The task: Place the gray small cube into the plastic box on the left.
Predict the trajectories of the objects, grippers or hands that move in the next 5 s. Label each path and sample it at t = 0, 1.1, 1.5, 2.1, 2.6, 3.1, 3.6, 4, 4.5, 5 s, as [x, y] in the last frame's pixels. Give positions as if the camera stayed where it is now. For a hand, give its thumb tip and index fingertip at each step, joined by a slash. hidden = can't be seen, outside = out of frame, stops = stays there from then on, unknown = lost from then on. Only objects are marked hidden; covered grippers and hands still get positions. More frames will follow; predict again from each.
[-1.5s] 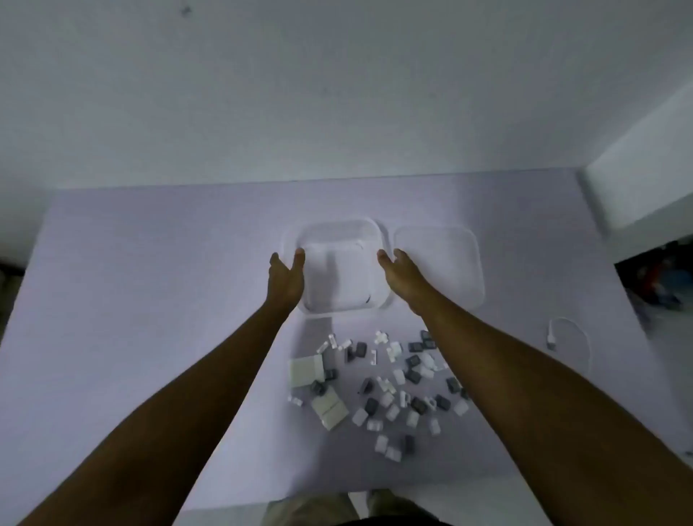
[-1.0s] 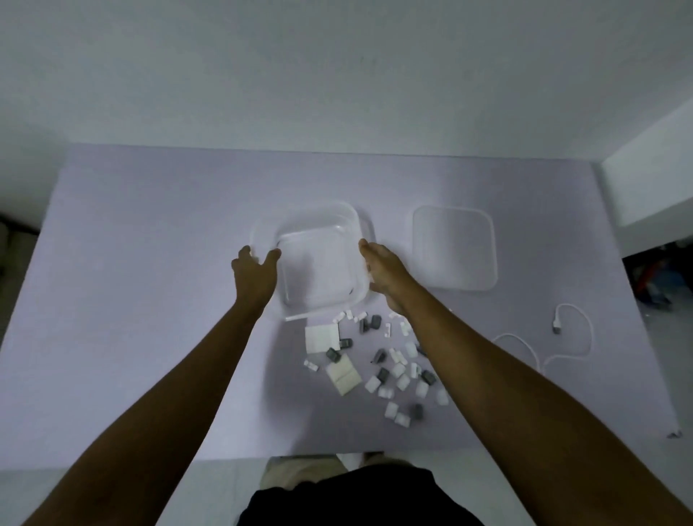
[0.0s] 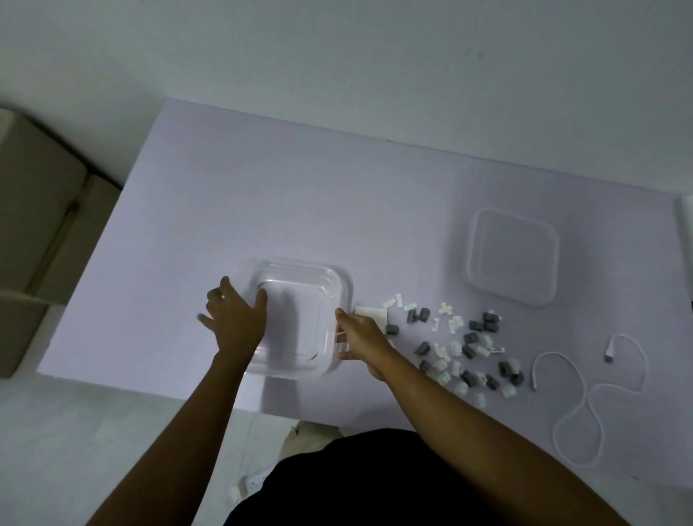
bunch of small gray cubes: [418, 316] [412, 317] [411, 320] [436, 304] [447, 324] [460, 360] [439, 353] [424, 348] [499, 363] [503, 375]
left hand: [267, 291]/[233, 281] [394, 339]/[396, 324] [392, 338]/[388, 329] [394, 332]/[386, 326] [396, 325]/[398, 324] [404, 334]/[390, 343] [400, 340]/[394, 347] [398, 334]/[396, 350] [438, 365]/[422, 357] [440, 353]/[426, 351]
right hand: [341, 312]/[336, 319] [429, 334]/[413, 309] [417, 320]/[413, 314] [439, 309]/[439, 303] [458, 324]/[451, 318] [465, 325]/[471, 350] [451, 347]/[449, 349] [430, 354]/[425, 342] [507, 350]/[502, 356] [513, 357]/[510, 369]

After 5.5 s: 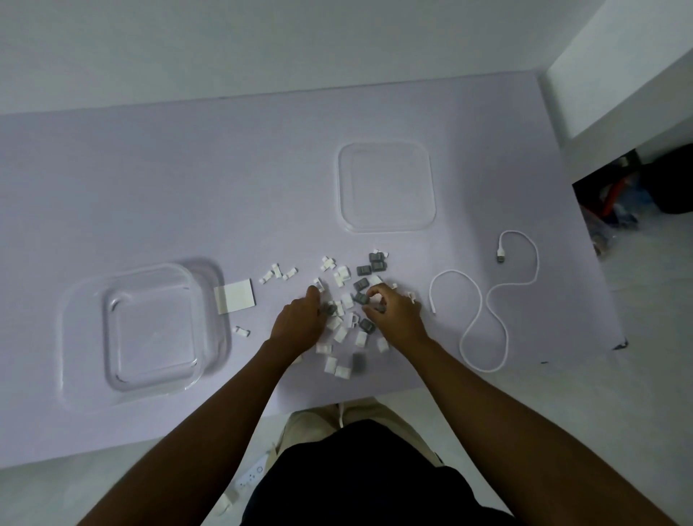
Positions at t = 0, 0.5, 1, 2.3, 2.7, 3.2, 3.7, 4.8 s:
bunch of small gray cubes: [378, 305] [378, 291] [395, 300] [367, 313] [362, 313] [392, 321] [423, 305] [296, 257]
bunch of small gray cubes: hidden hidden [315, 297] [314, 308] [315, 309] [324, 306] [363, 278] hidden
left hand: [327, 301]/[317, 299] [318, 304]/[320, 297] [324, 294]/[317, 305] [330, 311]/[322, 316] [327, 307]/[324, 314] [325, 289]/[338, 296] [363, 277]/[355, 272] [210, 284]/[202, 295]
right hand: [366, 306]/[369, 297] [369, 288]/[372, 295] [401, 294]/[381, 292] [347, 304]/[346, 310] [343, 309]/[348, 322] [392, 297]/[385, 312] [416, 298]/[411, 306] [283, 257]/[287, 273]

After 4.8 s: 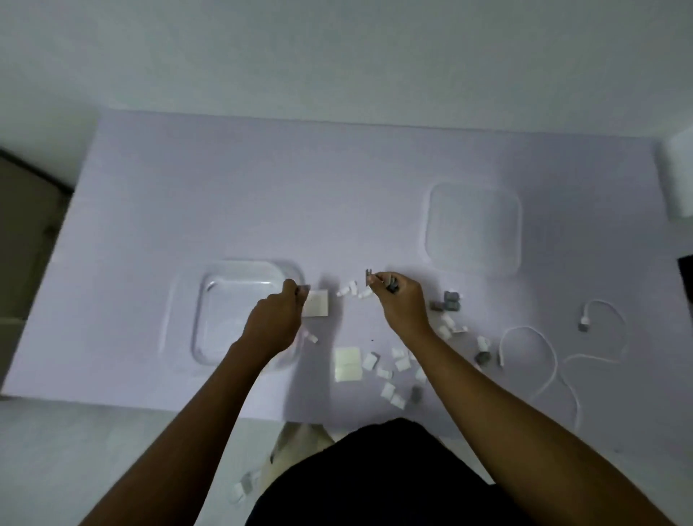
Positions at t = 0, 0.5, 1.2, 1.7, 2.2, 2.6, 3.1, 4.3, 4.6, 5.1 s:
bunch of small gray cubes: [386, 283] [247, 301] [246, 320] [210, 341] [222, 345] stops
left hand: [302, 289]/[291, 297] [229, 342]/[225, 334] [168, 299]/[162, 294] [175, 299]/[193, 305] [184, 299]/[201, 304] [183, 292]/[186, 295] [359, 328]/[354, 327] [427, 351]/[422, 364] [444, 355]/[419, 357] [434, 346]/[435, 349]
right hand: [370, 280]/[373, 295] [236, 295]/[234, 308] [238, 314]/[241, 330] [198, 357]/[212, 340] [234, 358]/[229, 323] [235, 346]/[232, 316] [394, 350]/[387, 338] [503, 365]/[503, 361] [496, 364]/[499, 371] [480, 355]/[483, 355]

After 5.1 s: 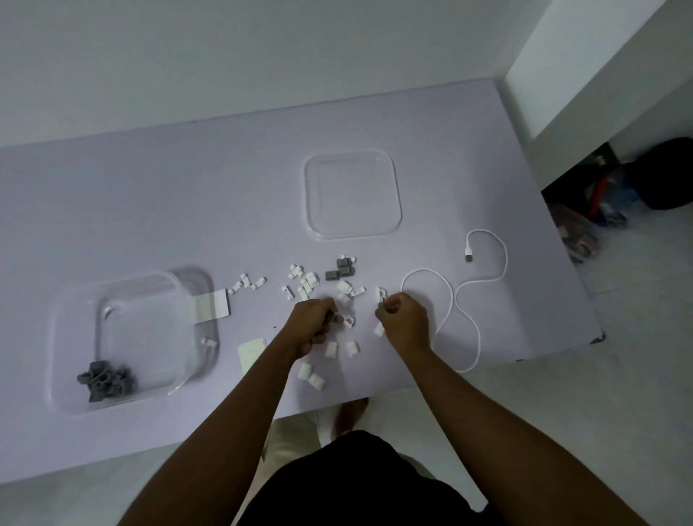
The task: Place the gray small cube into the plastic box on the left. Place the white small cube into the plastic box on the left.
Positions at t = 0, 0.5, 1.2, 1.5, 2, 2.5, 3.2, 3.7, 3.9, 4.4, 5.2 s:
bunch of small gray cubes: [389, 307] [388, 288] [344, 261] [344, 266] [344, 273] [262, 259] [114, 346] [110, 360] [110, 361] [129, 356] [119, 367]
left hand: [328, 313]/[327, 315] [337, 281]/[329, 271] [328, 272]/[322, 277] [328, 271]/[321, 276] [314, 280]/[307, 287] [204, 307]/[197, 317] [97, 379]/[96, 382] [43, 339]/[40, 336] [44, 339]/[59, 341] [43, 338]/[62, 347] [45, 338]/[63, 347]
right hand: [380, 310]/[384, 309] [390, 268]/[379, 279] [342, 269]/[339, 256] [348, 278]/[344, 262] [341, 284]/[343, 270] [258, 265]/[269, 263] [109, 346]/[117, 352] [112, 352]/[115, 352] [113, 352]/[114, 347] [129, 364]/[125, 340] [122, 370]/[117, 344]

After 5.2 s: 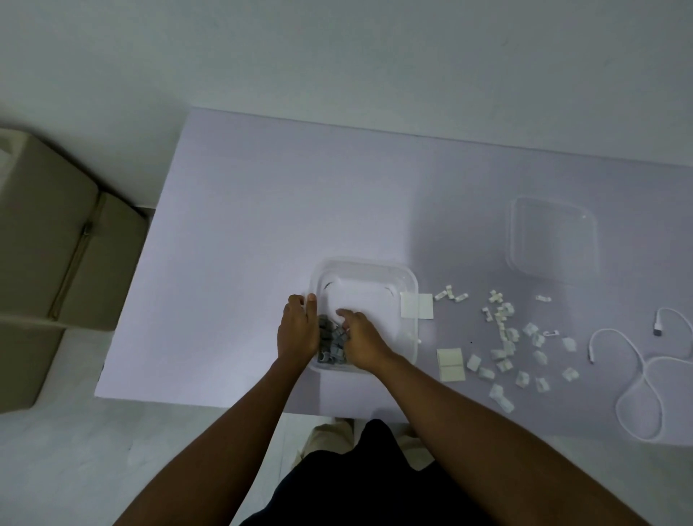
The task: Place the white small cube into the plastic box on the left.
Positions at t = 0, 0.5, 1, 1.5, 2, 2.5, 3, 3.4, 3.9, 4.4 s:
bunch of small white cubes: hidden hidden hidden [489, 374] [493, 355] [514, 339] [595, 360] [561, 343] [534, 328] [594, 335]
bunch of small white cubes: hidden hidden hidden [474, 360] [473, 350] [471, 339] [501, 334] [524, 331] [518, 334] [512, 338]
left hand: [311, 296]/[308, 306] [321, 289]/[308, 283] [474, 334]/[472, 325] [482, 361]/[477, 353] [461, 332]/[460, 343] [468, 333]/[481, 335] [532, 324]/[515, 329] [536, 332]/[515, 324] [507, 322]/[502, 324] [516, 341]/[514, 327]
right hand: [343, 340]/[336, 315] [356, 328]/[349, 315] [515, 359]/[505, 342] [489, 380]/[496, 347] [494, 366]/[489, 343] [513, 346]/[513, 336] [594, 337]/[582, 345] [550, 342]/[554, 336] [527, 333]/[533, 327] [602, 330]/[587, 323]

